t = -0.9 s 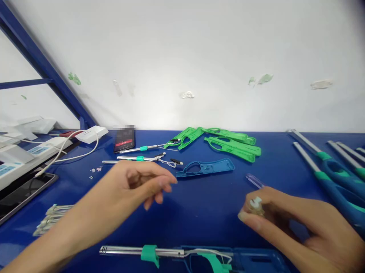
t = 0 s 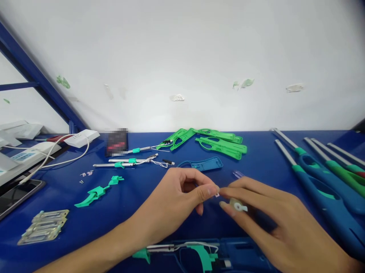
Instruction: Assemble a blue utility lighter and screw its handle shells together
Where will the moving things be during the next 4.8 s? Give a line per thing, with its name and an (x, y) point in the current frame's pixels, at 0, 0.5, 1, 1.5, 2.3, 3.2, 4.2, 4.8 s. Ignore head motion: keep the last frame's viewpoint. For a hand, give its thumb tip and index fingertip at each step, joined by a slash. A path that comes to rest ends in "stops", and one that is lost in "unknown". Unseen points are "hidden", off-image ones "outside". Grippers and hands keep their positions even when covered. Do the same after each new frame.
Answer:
clear fuel canister with white valve: (238, 206) (237, 198) (233, 204) (230, 209) (228, 217) (224, 220) (228, 210) (229, 210)
tiny white plastic lever: (217, 195) (214, 195) (212, 196) (215, 202) hidden hidden (220, 206) (216, 211)
left hand: (223, 195)/(217, 198) (212, 181)/(216, 184) (219, 199)/(209, 195) (214, 199)/(195, 196) (219, 213)/(205, 217) (217, 225)/(201, 218) (228, 206)/(221, 210) (226, 203)/(210, 215)
right hand: (224, 203)/(213, 197) (226, 198)/(218, 198) (226, 206)/(218, 206) (223, 214)/(224, 220) (231, 218)/(219, 215) (243, 221)/(221, 221) (242, 208)/(223, 208) (230, 211)/(231, 222)

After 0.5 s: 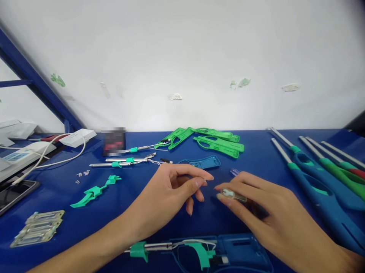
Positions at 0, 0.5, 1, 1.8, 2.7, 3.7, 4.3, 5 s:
clear fuel canister with white valve: (234, 196) (230, 202) (227, 207) (225, 215) (222, 217) (226, 207) stops
tiny white plastic lever: (212, 193) (209, 193) (212, 200) hidden hidden (218, 203) (213, 209) (213, 199)
left hand: (209, 179)/(214, 182) (216, 196)/(207, 193) (212, 197)/(193, 194) (217, 210)/(203, 214) (215, 222)/(199, 216) (226, 204)/(218, 207) (224, 200)/(208, 213) (218, 189)/(208, 215)
right hand: (223, 196)/(216, 196) (223, 203)/(216, 204) (220, 211)/(222, 217) (228, 215)/(216, 212) (240, 218)/(218, 219) (239, 205)/(220, 206) (227, 208)/(228, 219) (228, 212)/(231, 224)

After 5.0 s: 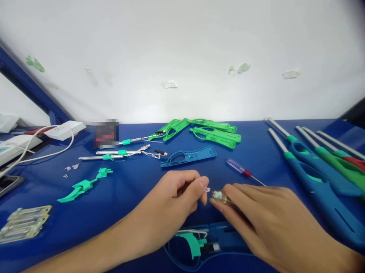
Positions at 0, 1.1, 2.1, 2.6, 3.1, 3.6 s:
clear fuel canister with white valve: (222, 197) (218, 204) (218, 201) (220, 198) (218, 204) (215, 202)
tiny white plastic lever: (208, 190) (208, 198) (210, 196) (211, 194) (209, 199) (208, 198)
left hand: (213, 179)/(202, 206) (213, 183)/(198, 212) (216, 179)/(202, 213) (211, 183)/(201, 210) (212, 187)/(199, 212) (210, 187)/(197, 213)
right hand: (223, 202)/(226, 214) (235, 209)/(214, 210) (233, 205)/(220, 213) (232, 199)/(222, 206) (241, 207)/(223, 214) (225, 205)/(219, 201)

